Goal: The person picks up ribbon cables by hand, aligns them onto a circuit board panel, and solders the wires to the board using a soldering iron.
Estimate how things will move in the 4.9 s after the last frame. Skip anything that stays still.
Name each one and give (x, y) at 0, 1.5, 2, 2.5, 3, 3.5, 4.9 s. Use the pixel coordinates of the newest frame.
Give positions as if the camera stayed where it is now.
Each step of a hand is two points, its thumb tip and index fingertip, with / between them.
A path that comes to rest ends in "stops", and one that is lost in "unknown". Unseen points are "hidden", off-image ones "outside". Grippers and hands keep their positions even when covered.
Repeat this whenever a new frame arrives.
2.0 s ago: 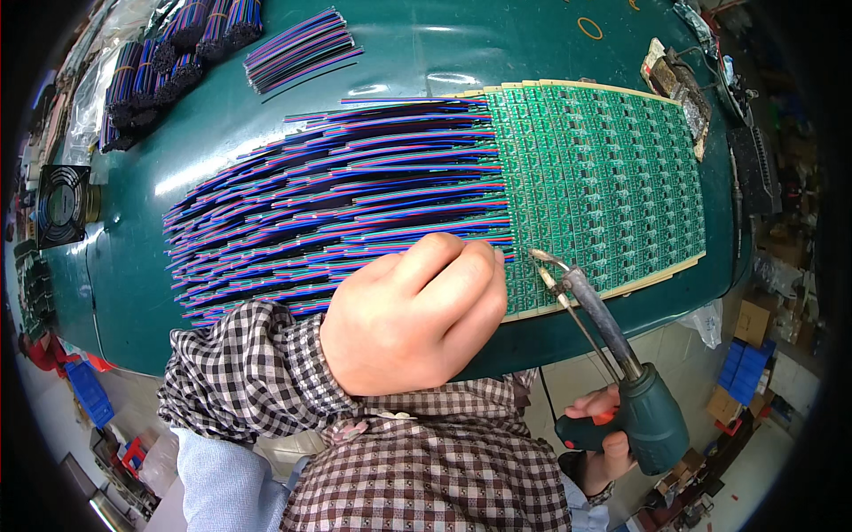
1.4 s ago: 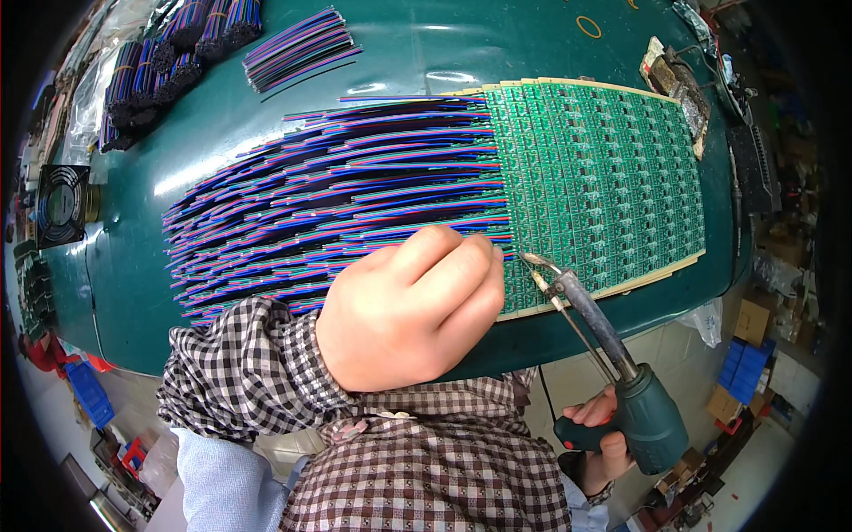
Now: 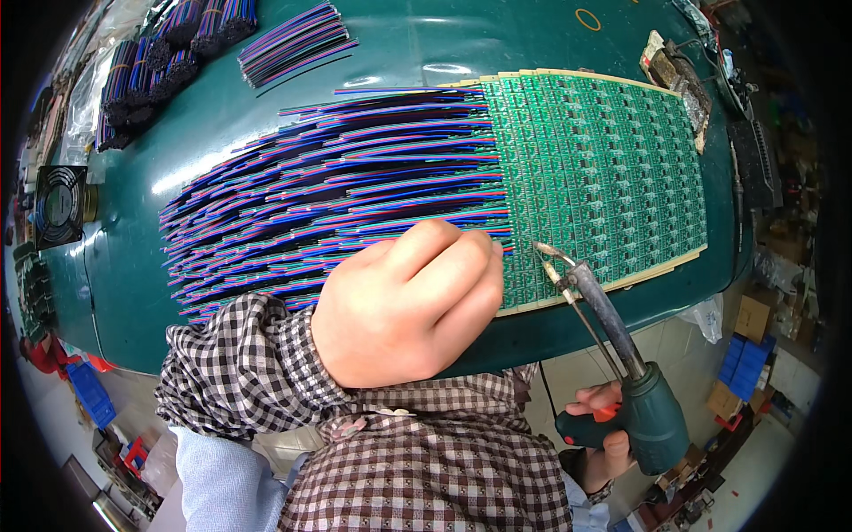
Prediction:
green soldering gun: (642, 391) (646, 390) (681, 309) (666, 290) (665, 275) (655, 276) (667, 284)
left hand: (457, 298)/(490, 252) (456, 299)/(486, 248) (443, 290)/(486, 256) (324, 69)/(320, 63) (309, 84)/(296, 84) outside (330, 71)/(316, 65)
right hand: (611, 442)/(597, 394) (623, 441)/(604, 398) (696, 331)/(664, 285) (677, 317)/(644, 275) (677, 294)/(643, 264) (668, 296)/(632, 266) (678, 296)/(646, 264)

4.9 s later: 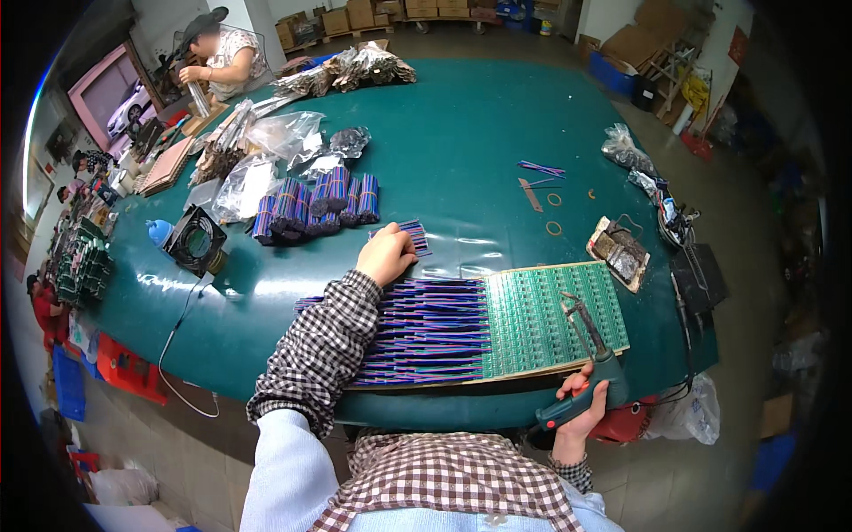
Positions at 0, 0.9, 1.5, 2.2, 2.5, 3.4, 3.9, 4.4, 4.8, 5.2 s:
green soldering gun: (602, 375) (625, 391) (615, 409) (590, 428) (586, 431) (573, 437) stops
multicolored ribbon cable: hidden (402, 260) (487, 352) stops
left hand: (413, 258)/(407, 253) (419, 261)/(426, 252) (471, 377)/(489, 353) stops
right hand: (610, 379)/(587, 367) (631, 402)/(606, 384) (618, 431)/(595, 410) (575, 452)/(567, 435) (567, 452)/(560, 444) (554, 460)/(558, 443) stops

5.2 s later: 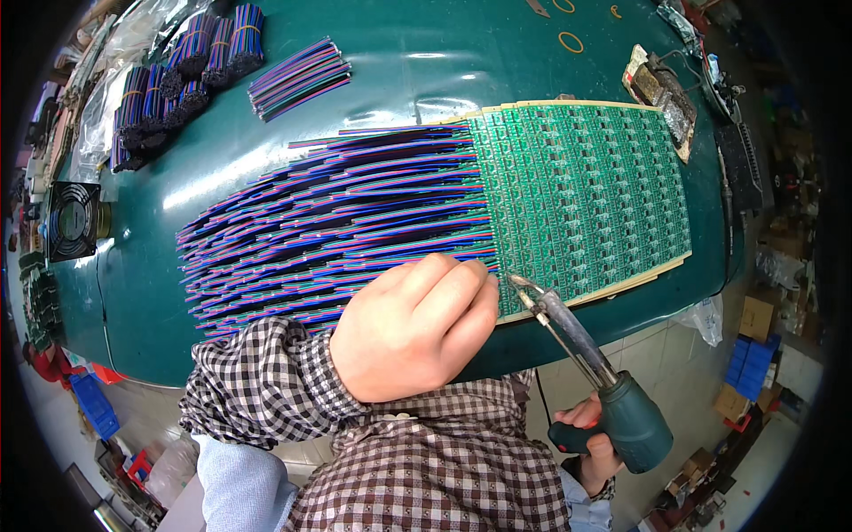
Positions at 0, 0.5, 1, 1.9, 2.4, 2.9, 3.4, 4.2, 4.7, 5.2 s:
green soldering gun: (618, 395) (618, 398) (614, 395) (617, 399) (618, 399) (614, 400) (616, 402) (672, 340) (667, 340) (665, 342)
left hand: (463, 316)/(490, 280) (461, 317)/(491, 279) (464, 318)/(492, 282) (461, 322)/(489, 283) (459, 321)/(491, 283) (460, 328)/(491, 285) (461, 327)/(489, 286) (325, 126)/(333, 107) (318, 101)/(310, 93) (318, 94)/(306, 86)
right hand: (593, 440)/(589, 387) (594, 442)/(588, 391) (590, 441)/(587, 388) (594, 444)/(585, 395) (595, 444)/(587, 393) (591, 444)/(585, 392) (590, 447)/(584, 395) (681, 363)/(650, 334) (674, 360)/(646, 334) (672, 365)/(644, 341)

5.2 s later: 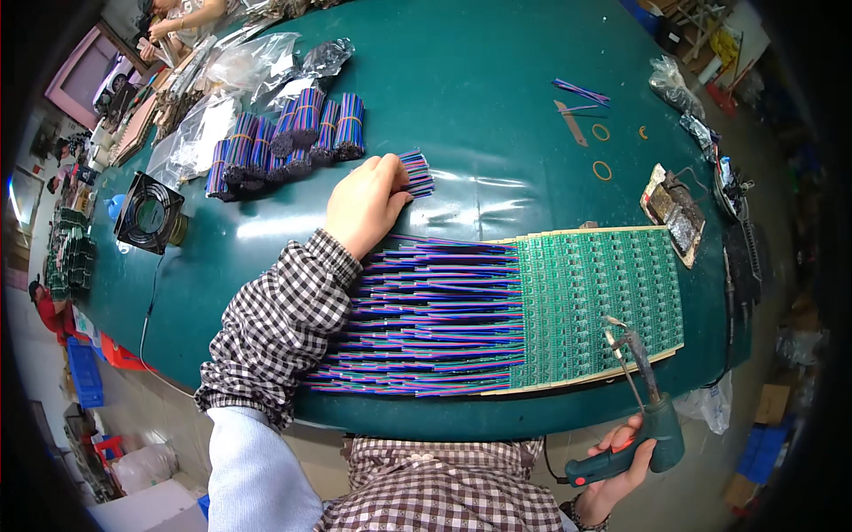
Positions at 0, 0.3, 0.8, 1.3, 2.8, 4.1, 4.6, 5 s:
green soldering gun: (655, 418) (654, 422) (654, 429) (649, 445) (604, 463) stops
multicolored ribbon cable: hidden hidden (438, 228) (520, 371) (515, 363) (517, 365) stops
left hand: (405, 194)/(397, 186) (405, 196)/(398, 188) (421, 245)/(437, 224) (489, 401)/(520, 374) (486, 390)/(513, 369) stops
right hand: (660, 435)/(637, 418) (657, 440)/(635, 422) (654, 454)/(631, 430) (645, 473)/(624, 444) (577, 494)/(585, 457) (583, 498)/(586, 461) stops

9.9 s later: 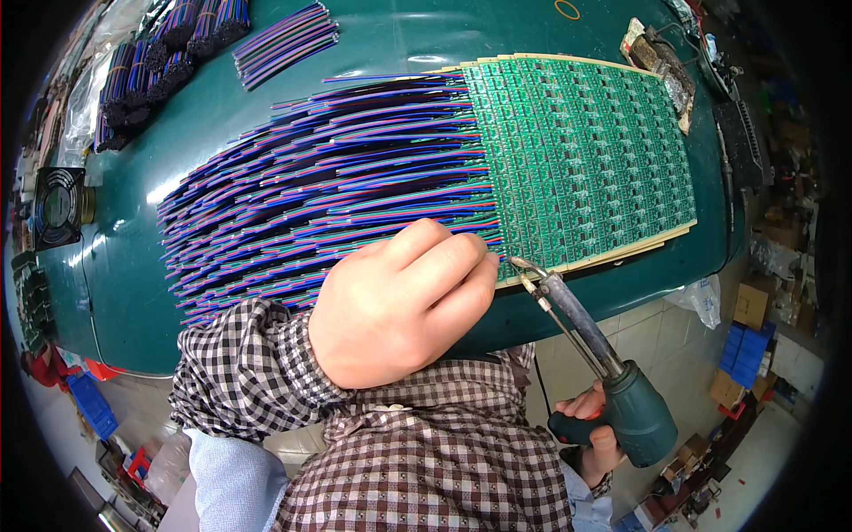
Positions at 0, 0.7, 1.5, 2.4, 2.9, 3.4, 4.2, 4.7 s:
green soldering gun: (624, 386) (633, 382) (686, 303) (688, 311) (685, 318) (682, 325) (653, 384) (626, 391)
multicolored ribbon cable: hidden hidden hidden hidden (295, 30) (344, 91) (487, 263) (492, 264)
left hand: (452, 293)/(485, 260) (447, 297)/(484, 261) outside (297, 55)/(291, 47) (284, 35)/(281, 23) (339, 111)/(343, 89) (462, 313)/(488, 275) (457, 317)/(483, 275)
right hand: (597, 435)/(594, 376) (608, 431)/(599, 374) (698, 333)/(666, 300) (697, 329)/(669, 303) (693, 342)/(666, 311) (689, 356)/(658, 321) (638, 430)/(621, 376) (601, 440)/(593, 383)

